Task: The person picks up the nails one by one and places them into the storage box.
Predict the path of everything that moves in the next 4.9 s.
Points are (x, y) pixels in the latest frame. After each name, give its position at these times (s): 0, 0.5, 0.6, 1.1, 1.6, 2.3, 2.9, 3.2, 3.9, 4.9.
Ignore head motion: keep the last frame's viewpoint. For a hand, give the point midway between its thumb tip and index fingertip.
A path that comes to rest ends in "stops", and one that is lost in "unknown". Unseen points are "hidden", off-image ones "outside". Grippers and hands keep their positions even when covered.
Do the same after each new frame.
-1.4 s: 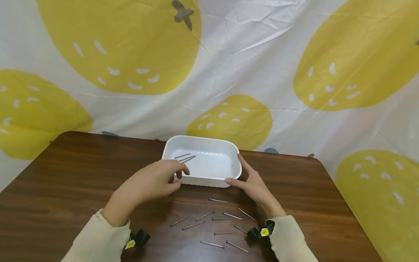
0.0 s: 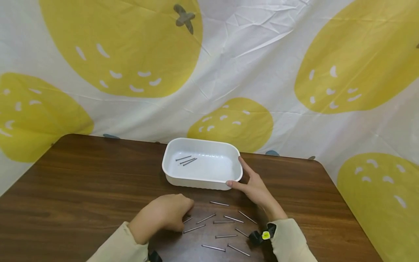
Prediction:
steel nail: (185, 221) (188, 221) (188, 221) hidden hidden hidden (201, 211) (199, 207) (203, 194) (201, 161)
left hand: (185, 216) (189, 217) (189, 218) (190, 220) (190, 219) (196, 211) (206, 206) (205, 202) (206, 191) (204, 158)

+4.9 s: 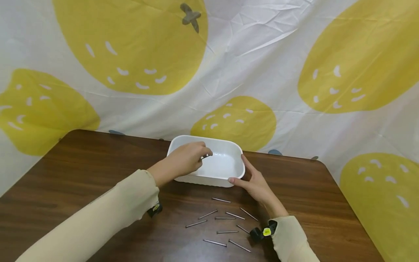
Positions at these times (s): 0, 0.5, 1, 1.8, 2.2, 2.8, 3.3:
steel nail: (204, 157) (200, 155) (197, 156) (197, 159) (193, 161) stops
left hand: (207, 156) (202, 155) (200, 156) (200, 159) (202, 151) (195, 153) (195, 157)

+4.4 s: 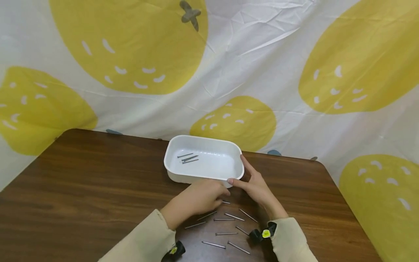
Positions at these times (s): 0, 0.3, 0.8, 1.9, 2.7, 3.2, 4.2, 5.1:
steel nail: (223, 202) (223, 202) (226, 204) (217, 203) (215, 208) (220, 203) (211, 168) (194, 162)
left hand: (226, 194) (230, 197) (230, 199) (217, 200) (213, 204) (217, 199) (210, 164) (196, 160)

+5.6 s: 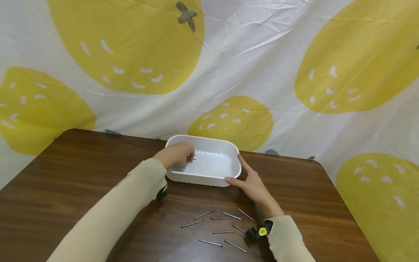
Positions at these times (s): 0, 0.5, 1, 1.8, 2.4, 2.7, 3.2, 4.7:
left hand: (190, 160) (190, 158) (194, 154) (195, 160) (204, 181) (209, 190) (213, 201) (209, 207)

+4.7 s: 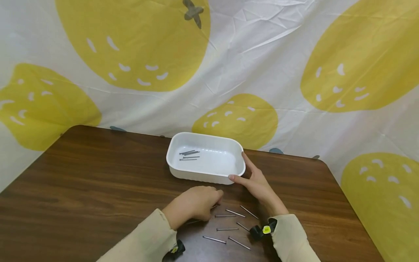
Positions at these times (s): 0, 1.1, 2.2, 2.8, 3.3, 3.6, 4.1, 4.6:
steel nail: (213, 207) (212, 205) (213, 198) (213, 187) (214, 178) (213, 169) (206, 161) (198, 161)
left hand: (213, 204) (212, 201) (213, 196) (215, 189) (216, 175) (215, 167) (210, 160) (200, 160)

